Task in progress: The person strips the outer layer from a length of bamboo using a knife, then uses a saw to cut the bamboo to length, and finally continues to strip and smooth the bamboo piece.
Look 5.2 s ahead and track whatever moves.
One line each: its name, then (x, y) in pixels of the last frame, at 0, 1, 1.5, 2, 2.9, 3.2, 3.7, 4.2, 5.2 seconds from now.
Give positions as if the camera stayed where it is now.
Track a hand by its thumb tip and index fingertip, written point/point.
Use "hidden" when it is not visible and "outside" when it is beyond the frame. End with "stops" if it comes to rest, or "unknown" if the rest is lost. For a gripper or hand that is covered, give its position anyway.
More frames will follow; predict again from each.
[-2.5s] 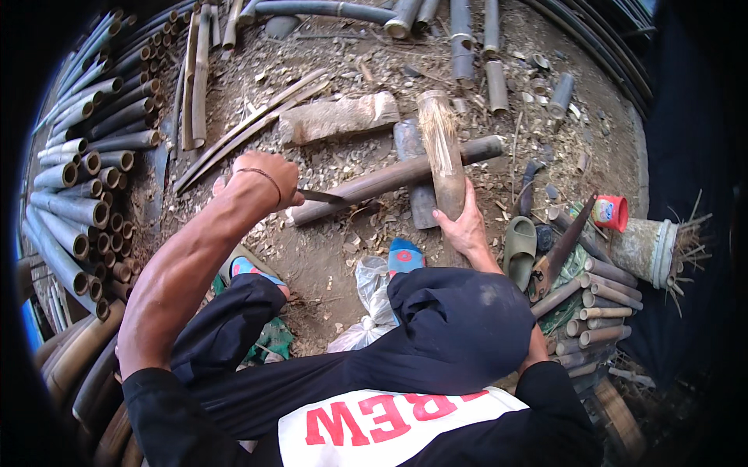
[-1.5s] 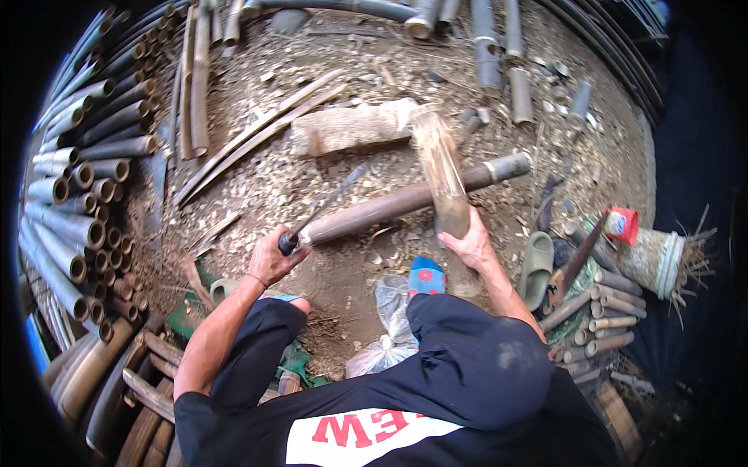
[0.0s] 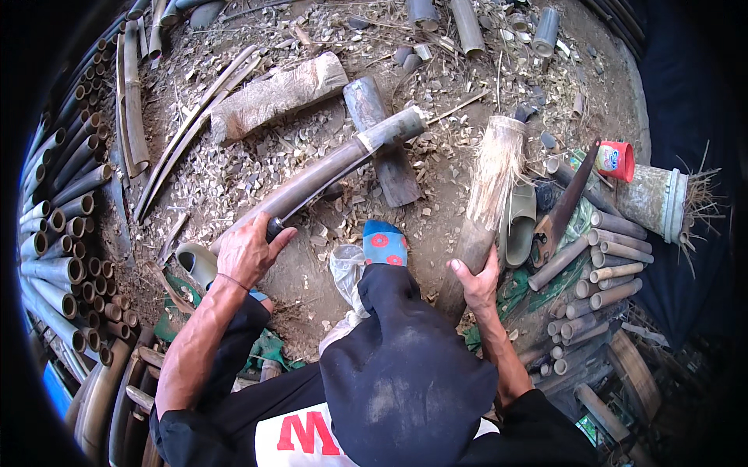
machete with dark handle: (318, 191) (314, 196) (316, 193) (315, 191) (226, 53) (214, 118) (245, 146) (267, 165) (358, 173)
frayed wooden club: (487, 210) (472, 200) (544, 213) (400, 182) hidden hidden (198, 6) (245, 25) (449, 172)
long brown bamboo length: (321, 175) (321, 175) (321, 175) (321, 175) outside (253, 10) (261, 29) (278, 42) (257, 1)
left hand: (291, 233)/(266, 224) (291, 233)/(263, 227) (296, 227)/(263, 226) (297, 219)/(259, 225) (234, 138)/(216, 171) (239, 181)/(221, 223) (258, 184)/(244, 226) (283, 205)/(271, 234) (283, 76)/(225, 69)
right hand: (455, 262)/(475, 234) (441, 261)/(466, 228) (449, 235)/(475, 200) (429, 245)/(457, 204) unknown

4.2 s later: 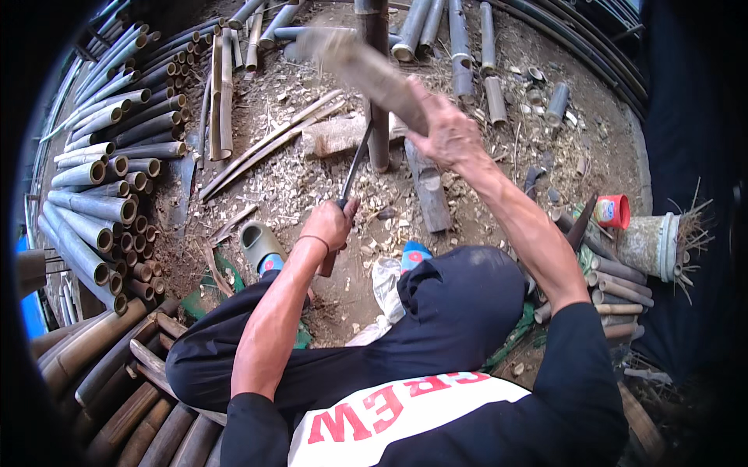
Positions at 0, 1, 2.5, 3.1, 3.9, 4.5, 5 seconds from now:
machete with dark handle: (351, 175) (411, 198) (336, 225) (356, 222) (389, 214) (501, 267) (441, 243)
frayed wooden club: (368, 76) (473, 204) stops
long brown bamboo length: (375, 93) (366, 61) (250, 147) (256, 152) (270, 137) (366, 191) (362, 204)
left hand: (358, 205)/(338, 229) (383, 116)/(334, 100) (264, 134)/(255, 130) (231, 117)/(218, 123) (270, 122)/(251, 109) (416, 175)/(413, 160) (337, 224)/(332, 200)
right hand: (410, 134)/(418, 79) (411, 236)/(419, 230) (361, 246)/(381, 241) (370, 251)/(385, 247) (405, 230)/(415, 221) (483, 302)/(488, 303) (453, 287)/(465, 273)

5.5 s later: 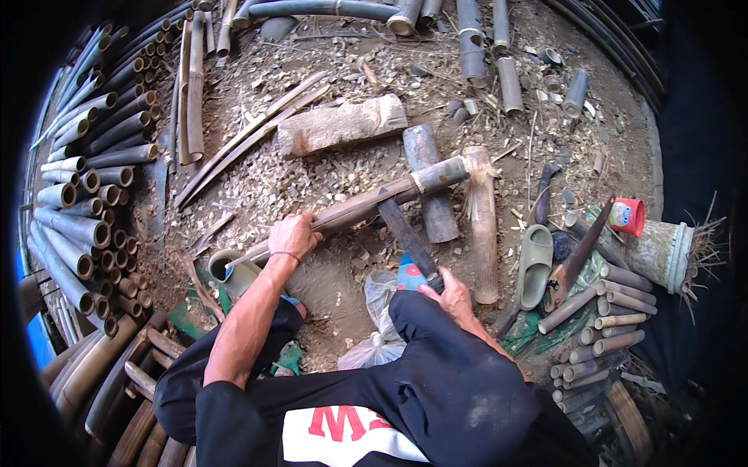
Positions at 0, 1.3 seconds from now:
machete with dark handle: (409, 242) (495, 206)
long brown bamboo length: (348, 211) (361, 201)
left hand: (318, 235)/(312, 219) (283, 183)/(270, 163)
right hand: (420, 291)/(432, 276) (481, 257)/(497, 251)

